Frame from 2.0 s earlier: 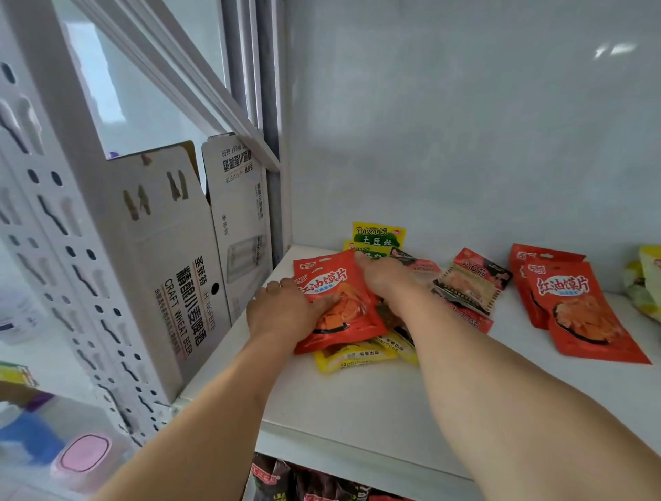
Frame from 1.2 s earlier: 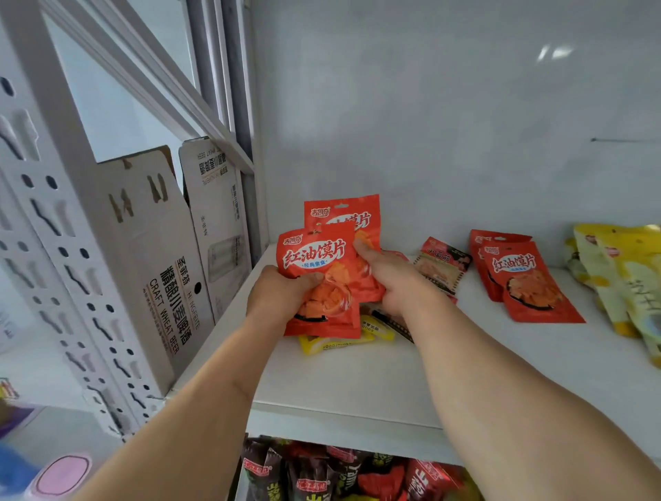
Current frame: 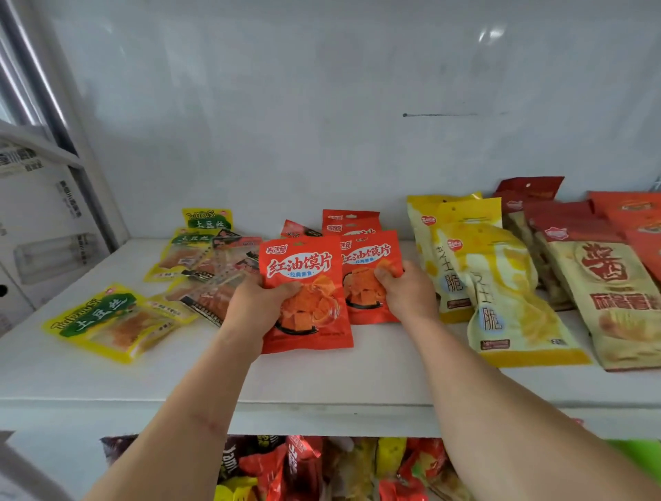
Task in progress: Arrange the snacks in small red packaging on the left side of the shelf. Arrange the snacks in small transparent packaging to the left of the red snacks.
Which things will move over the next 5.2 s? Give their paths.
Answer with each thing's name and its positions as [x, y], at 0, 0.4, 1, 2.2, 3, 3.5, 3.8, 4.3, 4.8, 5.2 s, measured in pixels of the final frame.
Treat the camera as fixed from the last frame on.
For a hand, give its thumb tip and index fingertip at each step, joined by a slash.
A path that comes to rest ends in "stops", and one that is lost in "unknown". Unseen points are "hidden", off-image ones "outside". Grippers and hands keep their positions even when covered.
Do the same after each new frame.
red snack packet: [306, 293] [314, 295] [358, 294] stops
red snack packet: [369, 276] [367, 274] [354, 247] stops
clear snack packet with red-black header: [299, 231] [299, 231] [299, 231] [299, 231] [294, 240] [255, 239] [237, 243] [224, 252] [227, 260] [235, 254]
clear snack packet with red-black header: [214, 294] [214, 294] [214, 294] [214, 294] [214, 294] [194, 292] [165, 294] [148, 299] [141, 299] [147, 296]
left hand: [304, 282]/[291, 280] [311, 282]/[299, 282] [349, 281]/[328, 279] [205, 300]/[204, 302] [190, 259]/[179, 266] [206, 282]/[193, 275] [176, 285]/[159, 276] [163, 288]/[144, 280] [156, 285]/[136, 274] [160, 282]/[140, 273]
right hand: [377, 263]/[387, 269] [375, 265]/[393, 269] [382, 277]/[394, 282] [274, 277]/[283, 271] [256, 257]/[283, 251] [251, 249]/[256, 251] [220, 256]/[248, 252] [203, 257]/[250, 249] [194, 266]/[244, 264] [229, 269]/[230, 264]

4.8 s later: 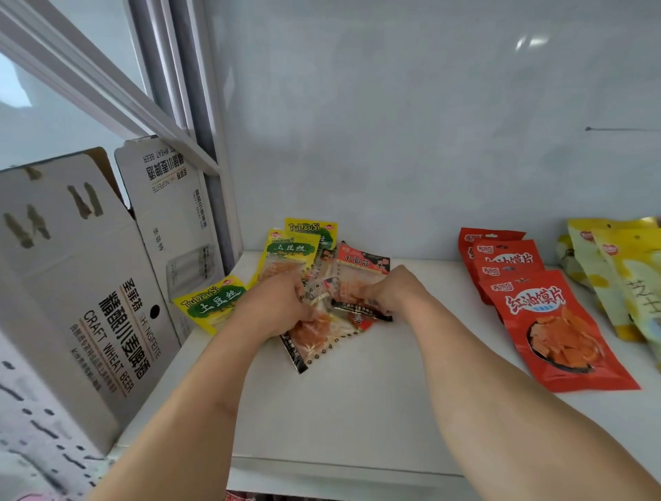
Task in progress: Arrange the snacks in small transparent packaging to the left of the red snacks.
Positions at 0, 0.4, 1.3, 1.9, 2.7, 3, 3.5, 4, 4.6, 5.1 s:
clear snack packet with red-black header: [362, 281] [374, 276] [404, 259] [411, 264] [415, 244] stops
clear snack packet with red-black header: [318, 331] [325, 327] [348, 261] [379, 272] [428, 281] [414, 285] stops
clear snack packet with red-black header: [370, 273] [370, 273] [370, 273] [370, 273] [370, 273] [370, 273] [370, 273] [333, 279] [324, 281] [296, 272]
clear snack packet with red-black header: hidden hidden hidden hidden [348, 250] [348, 250] [348, 250] [348, 250] [348, 250] [349, 266]
yellow-green snack packet: [285, 259] [285, 259] [285, 259] [285, 259] [285, 259] [285, 259] [285, 259] [287, 253] [270, 253] [260, 253]
left hand: [316, 311]/[300, 300] [323, 309]/[307, 298] [335, 277]/[334, 269] [363, 285]/[358, 280] [409, 286]/[396, 287] [372, 272]/[365, 265] [296, 269]/[274, 267] [294, 256]/[285, 264] [319, 274]/[300, 283] [290, 275]/[291, 269]
right hand: [343, 290]/[382, 286] [376, 293]/[378, 288] [422, 257]/[422, 258] [428, 257]/[436, 256] [434, 281]/[436, 276] [431, 273]/[438, 257] [355, 268]/[365, 266] [330, 286]/[343, 287] [340, 276]/[361, 257] [342, 275]/[355, 274]

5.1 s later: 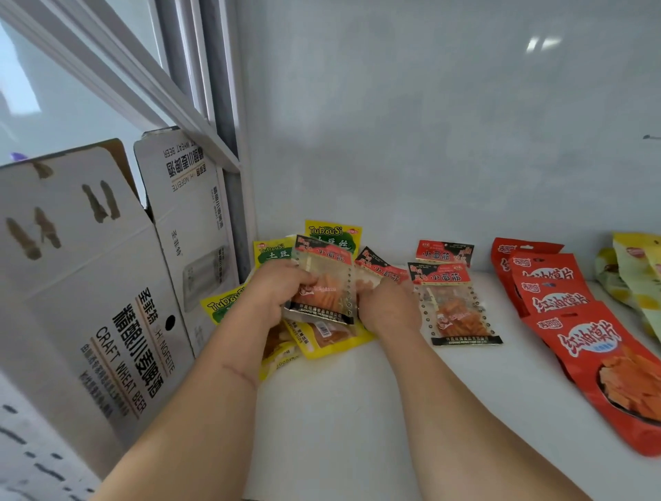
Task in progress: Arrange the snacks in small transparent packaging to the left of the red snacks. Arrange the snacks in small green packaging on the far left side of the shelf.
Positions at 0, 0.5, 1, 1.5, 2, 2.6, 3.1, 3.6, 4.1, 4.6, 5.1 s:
clear snack packet with red-black header: [323, 281] [292, 287] [293, 292] [293, 290] [298, 287] [380, 312] [414, 358] [435, 354] [463, 346] [462, 348] [479, 355]
clear snack packet with red-black header: [376, 275] [359, 274] [354, 278] [355, 281] [357, 274] [446, 274] [458, 319] [461, 306] [462, 290] stops
left hand: [317, 284]/[317, 277] [284, 283]/[280, 279] [285, 288]/[281, 284] [284, 289]/[283, 283] [288, 286]/[286, 280] [367, 314]/[369, 310] [409, 358]/[398, 354] [426, 354]/[423, 356] [460, 346]/[434, 337] [455, 338]/[419, 328] [355, 297]/[342, 299]
right hand: [371, 285]/[383, 283] [342, 282]/[380, 273] [341, 287]/[378, 282] [365, 290]/[379, 272] [369, 278]/[375, 275] [458, 298]/[455, 285] [483, 332]/[495, 314] [499, 319]/[493, 323] [493, 332]/[485, 324] [499, 329]/[497, 310] [415, 300]/[413, 282]

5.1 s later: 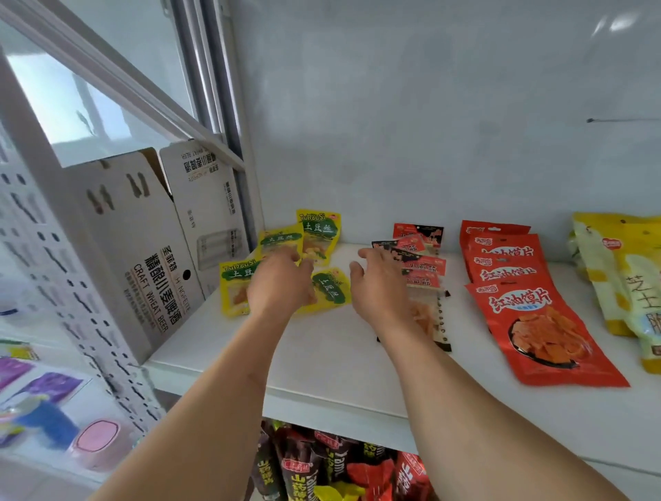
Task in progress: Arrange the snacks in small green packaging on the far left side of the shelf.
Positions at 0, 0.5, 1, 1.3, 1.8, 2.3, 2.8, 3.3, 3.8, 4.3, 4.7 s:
yellow-green snack packet: [318, 236] [316, 234] [317, 241] [317, 240] [315, 233] [316, 225] [319, 238] [323, 240] [314, 221] stops
yellow-green snack packet: [279, 245] [282, 249] [283, 263] [282, 264] [272, 262] [270, 253] [277, 247] [285, 248] [308, 254] [304, 256] [301, 255]
yellow-green snack packet: [240, 286] [240, 286] [240, 286] [240, 286] [240, 286] [240, 286] [240, 286] [240, 286] [240, 286] [240, 286] [240, 310]
yellow-green snack packet: [323, 290] [323, 290] [323, 290] [323, 290] [323, 290] [323, 290] [323, 290] [323, 290] [323, 290] [323, 290] [303, 302]
left hand: [305, 257]/[301, 260] [270, 235]/[258, 248] [277, 251]/[259, 264] [283, 254]/[262, 264] [264, 252]/[250, 255] [263, 258]/[264, 254] [271, 251]/[269, 243] [278, 248]/[280, 244] [303, 250]/[303, 248] [288, 239]/[279, 231] [263, 284]/[230, 280]
right hand: [355, 262]/[361, 251] [312, 241]/[327, 233] [307, 247]/[323, 249] [311, 246]/[337, 257] [316, 243]/[316, 246] [312, 231]/[312, 233] [316, 240]/[328, 244] [328, 240]/[341, 240] [323, 253]/[336, 254] [316, 251]/[331, 249] [301, 292]/[325, 287]

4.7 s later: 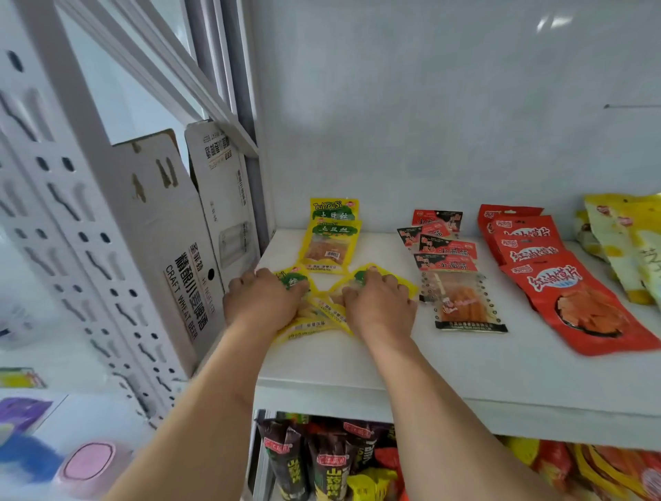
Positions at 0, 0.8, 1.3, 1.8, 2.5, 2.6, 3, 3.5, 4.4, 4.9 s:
yellow-green snack packet: [299, 308] [281, 347] [263, 363] [245, 356] [238, 360] [237, 360] [241, 321] [259, 276] [305, 281] [326, 289]
yellow-green snack packet: [351, 294] [361, 338] [348, 337] [346, 341] [347, 342] [350, 335] [350, 296] [323, 262] [345, 253] [328, 243]
left hand: [304, 279]/[261, 276] [297, 321]/[246, 303] [276, 329]/[245, 309] [253, 326]/[236, 290] [250, 337]/[237, 303] [248, 341]/[239, 307] [254, 315]/[249, 300] [251, 273]/[246, 257] [295, 273]/[301, 262] [303, 257]/[276, 250]
right hand: [349, 284]/[368, 277] [346, 316]/[393, 324] [348, 319]/[398, 324] [353, 345]/[389, 327] [333, 323]/[372, 333] [346, 312]/[372, 330] [345, 293]/[347, 298] [315, 257]/[331, 267] [358, 245]/[362, 264] [365, 241]/[371, 253]

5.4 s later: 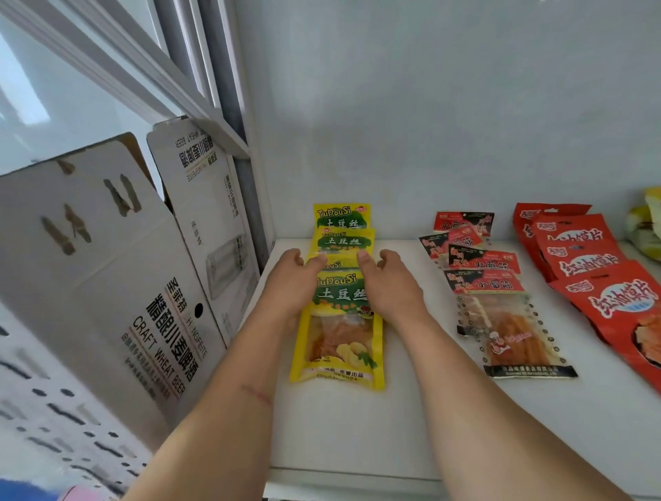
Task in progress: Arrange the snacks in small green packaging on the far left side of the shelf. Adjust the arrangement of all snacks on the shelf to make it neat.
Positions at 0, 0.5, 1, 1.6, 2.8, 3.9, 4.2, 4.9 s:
clear snack packet with red-black header: [444, 242] [444, 242] [444, 242] [444, 242] [444, 242] [480, 239] stops
clear snack packet with red-black header: [506, 323] [506, 323] [506, 323] [506, 323] [492, 320] [489, 325] [479, 323] [493, 332]
clear snack packet with red-black header: [483, 260] [483, 260] [483, 260] [483, 260] [484, 260] [474, 261] [475, 260] [450, 265]
left hand: [330, 249]/[307, 250] [326, 221]/[311, 226] [321, 235]/[297, 231] [341, 308]/[322, 287] [467, 253]/[424, 253] [456, 242]/[435, 262] [475, 261]/[426, 260] [519, 339]/[477, 299]
right hand: [362, 248]/[381, 249] [351, 225]/[365, 236] [349, 230]/[367, 232] [336, 252]/[347, 244] [505, 269]/[515, 270] [521, 261]/[530, 257] [501, 251]/[504, 253] [442, 222]/[436, 228]

